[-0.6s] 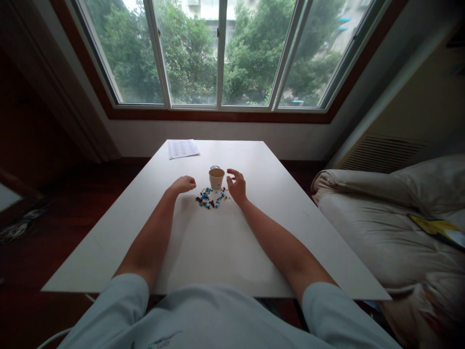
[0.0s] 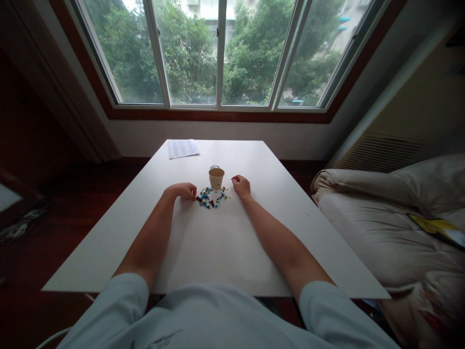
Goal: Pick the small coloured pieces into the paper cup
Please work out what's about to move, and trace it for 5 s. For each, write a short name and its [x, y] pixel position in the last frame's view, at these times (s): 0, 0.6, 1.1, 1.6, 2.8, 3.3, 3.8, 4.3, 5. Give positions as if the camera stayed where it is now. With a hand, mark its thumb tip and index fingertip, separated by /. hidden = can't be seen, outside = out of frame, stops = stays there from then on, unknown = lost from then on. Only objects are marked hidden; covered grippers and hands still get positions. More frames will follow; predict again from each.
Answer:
small coloured piece: hidden hidden hidden [201, 196] [208, 171] [209, 170] [210, 170] [210, 170] hidden
left hand: [194, 201]/[194, 198] [194, 196]/[195, 195] [198, 197]/[200, 195] [198, 196]/[200, 196] [210, 170]/[209, 170] stops

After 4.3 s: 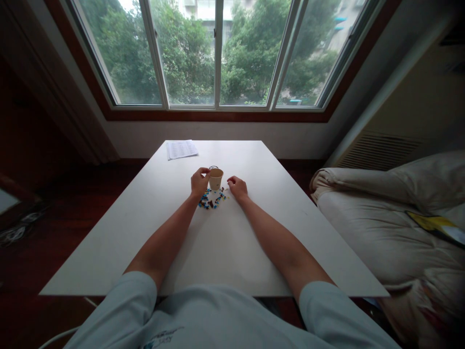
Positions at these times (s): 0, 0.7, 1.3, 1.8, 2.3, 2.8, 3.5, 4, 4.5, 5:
left hand: [210, 174]/[211, 172] [208, 173]/[209, 171] [214, 186]/[212, 189] [222, 196]/[218, 197] [221, 195]/[225, 196] [222, 200]/[225, 199] [220, 197]/[221, 198] [218, 195]/[218, 197] [219, 197]/[220, 199] [221, 198]/[223, 199]
right hand: [231, 182]/[228, 182] [230, 183]/[227, 183] [225, 195]/[227, 195] [228, 192]/[226, 192] [230, 188]/[228, 188] [231, 193]/[231, 193] [229, 198]/[227, 199] [229, 193]/[228, 194] stops

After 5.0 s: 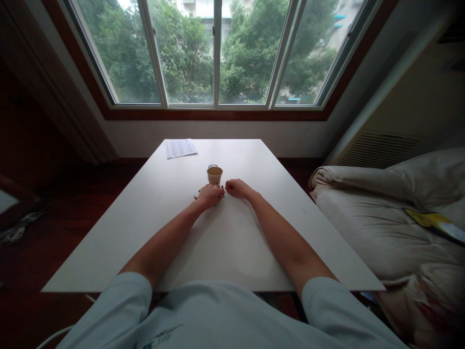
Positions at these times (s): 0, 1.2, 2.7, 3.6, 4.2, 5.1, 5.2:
small coloured piece: hidden hidden [223, 191] [215, 172] [209, 168] hidden hidden
left hand: [221, 196]/[223, 197] [221, 196]/[224, 196] [219, 195]/[221, 197] [215, 173]/[217, 173] [210, 168]/[210, 167] [205, 170]/[205, 168] [202, 171]/[203, 169]
right hand: [230, 189]/[228, 191] [231, 189]/[229, 189] [229, 191]/[225, 191] [227, 189]/[225, 190] [226, 187]/[223, 188] [226, 183]/[224, 184] [226, 180]/[225, 180]

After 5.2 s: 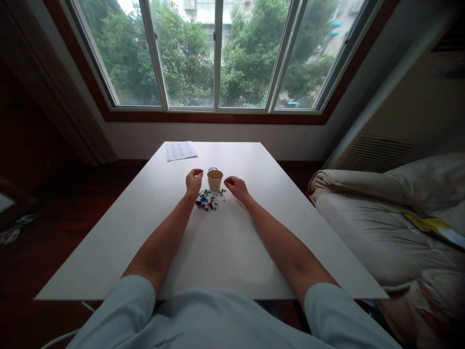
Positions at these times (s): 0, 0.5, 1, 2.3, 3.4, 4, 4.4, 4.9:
small coloured piece: [225, 182] [225, 173] [225, 175] hidden hidden hidden hidden hidden
left hand: [202, 174]/[203, 172] [202, 183]/[204, 182] [202, 183]/[204, 181] [205, 186]/[207, 184] [205, 189]/[208, 189] [212, 197]/[215, 198] [212, 198]/[212, 198] [207, 195]/[209, 196]
right hand: [227, 183]/[225, 183] [226, 174]/[225, 173] [228, 179]/[225, 176] [228, 190]/[222, 189] [230, 192]/[224, 191] [223, 197]/[220, 197] [218, 200]/[215, 197] [216, 201]/[213, 199]

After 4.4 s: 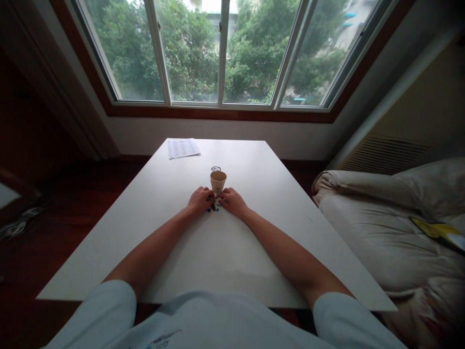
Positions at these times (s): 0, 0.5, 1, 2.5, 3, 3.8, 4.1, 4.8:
left hand: [213, 199]/[214, 199] [209, 196]/[210, 197] [210, 195]/[211, 196] [207, 193]/[210, 194] [207, 193]/[209, 194] [201, 189]/[203, 190] [198, 190]/[204, 189] [204, 193]/[209, 193]

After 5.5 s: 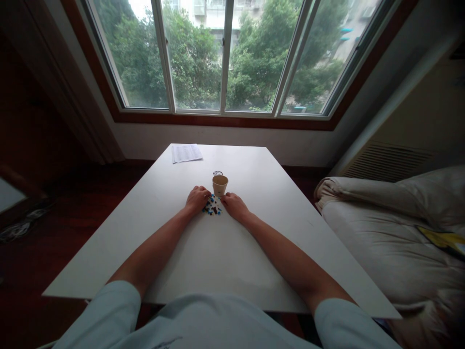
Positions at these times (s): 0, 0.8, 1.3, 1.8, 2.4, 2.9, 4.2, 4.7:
small coloured piece: [222, 199] [223, 176] [226, 173] [226, 173] hidden hidden hidden hidden
left hand: [207, 196]/[212, 196] [207, 196]/[210, 197] [206, 196]/[209, 196] [207, 196]/[209, 197] [207, 195]/[208, 197] [206, 194]/[208, 195] [213, 202]/[219, 200] [214, 202]/[219, 200]
right hand: [223, 201]/[222, 203] [227, 177]/[224, 178] [226, 174]/[226, 174] [227, 176]/[226, 173] [233, 190]/[230, 189] [229, 199]/[227, 197] [231, 197]/[228, 198] [227, 199]/[225, 199]

